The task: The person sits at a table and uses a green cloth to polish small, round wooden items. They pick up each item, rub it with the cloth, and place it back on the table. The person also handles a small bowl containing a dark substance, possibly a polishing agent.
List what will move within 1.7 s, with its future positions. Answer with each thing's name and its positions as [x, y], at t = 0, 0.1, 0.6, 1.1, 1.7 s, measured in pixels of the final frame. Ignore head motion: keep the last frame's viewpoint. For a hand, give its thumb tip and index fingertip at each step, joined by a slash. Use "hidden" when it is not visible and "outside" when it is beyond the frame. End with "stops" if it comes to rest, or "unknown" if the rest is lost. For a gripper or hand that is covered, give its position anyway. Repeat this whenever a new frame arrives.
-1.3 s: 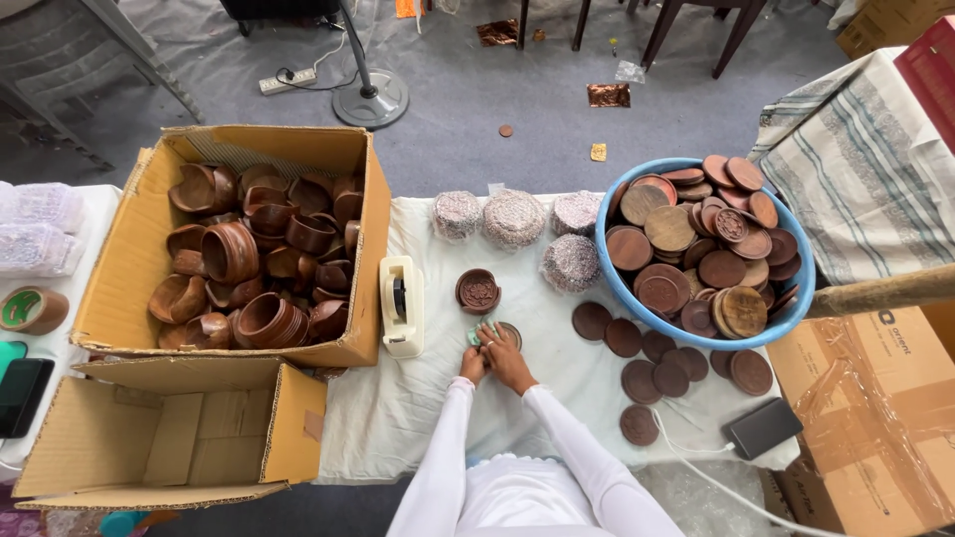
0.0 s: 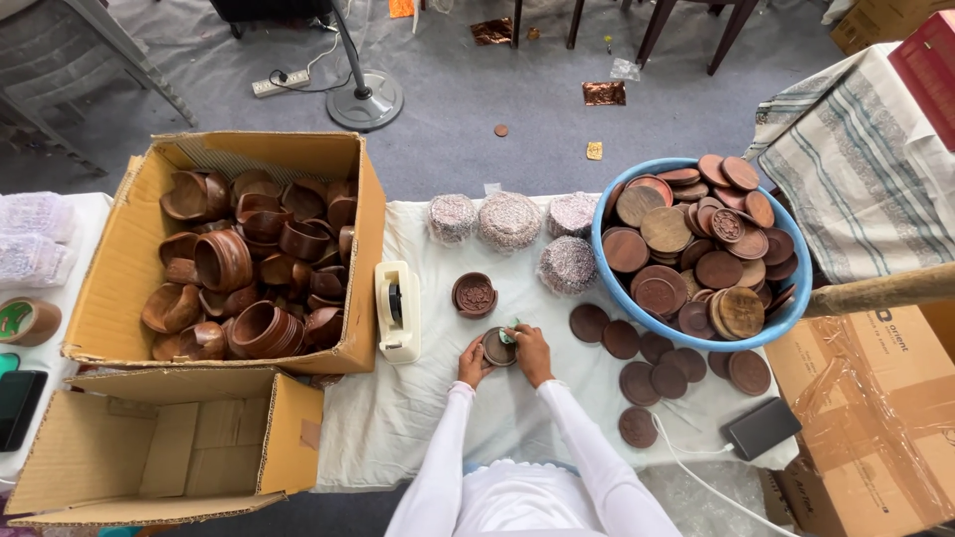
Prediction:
right hand: [519, 344]/[504, 329] [514, 344]/[500, 326] [518, 348]/[507, 334] [486, 364]/[486, 335] [493, 377]/[488, 347]

